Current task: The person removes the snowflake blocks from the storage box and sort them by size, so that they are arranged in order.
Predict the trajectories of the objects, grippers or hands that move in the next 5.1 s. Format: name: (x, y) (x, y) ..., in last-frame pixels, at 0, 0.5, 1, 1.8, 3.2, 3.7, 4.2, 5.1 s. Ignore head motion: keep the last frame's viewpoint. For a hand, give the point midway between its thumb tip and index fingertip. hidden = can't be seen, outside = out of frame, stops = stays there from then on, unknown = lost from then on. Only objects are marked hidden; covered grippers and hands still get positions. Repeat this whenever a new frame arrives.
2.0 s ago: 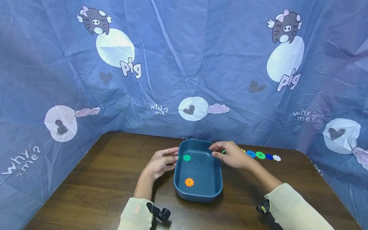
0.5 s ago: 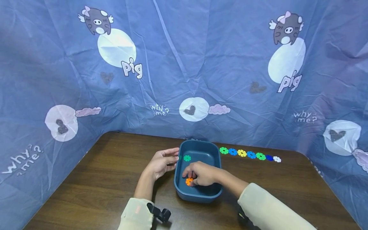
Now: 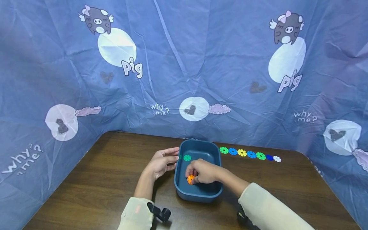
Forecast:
orange snowflake block: (191, 180) (192, 174) (207, 154) (252, 143) (285, 159) stops
right hand: (187, 177) (188, 169) (203, 150) (247, 139) (283, 158) (283, 157) (283, 157) (237, 140)

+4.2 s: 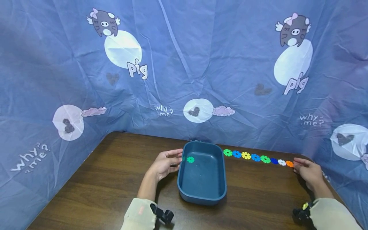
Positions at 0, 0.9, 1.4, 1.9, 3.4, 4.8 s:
teal green snowflake block: (190, 160) (190, 160) (190, 160) (190, 160) (192, 167) (202, 158)
right hand: (288, 160) (241, 143) (215, 147) (195, 157) (189, 165) (200, 154)

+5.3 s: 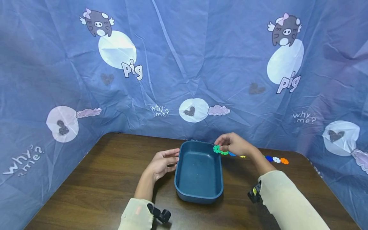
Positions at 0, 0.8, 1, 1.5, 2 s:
teal green snowflake block: (217, 149) (253, 149) (260, 150) (277, 152) (291, 157)
right hand: (214, 145) (249, 146) (256, 147) (273, 150) (288, 156)

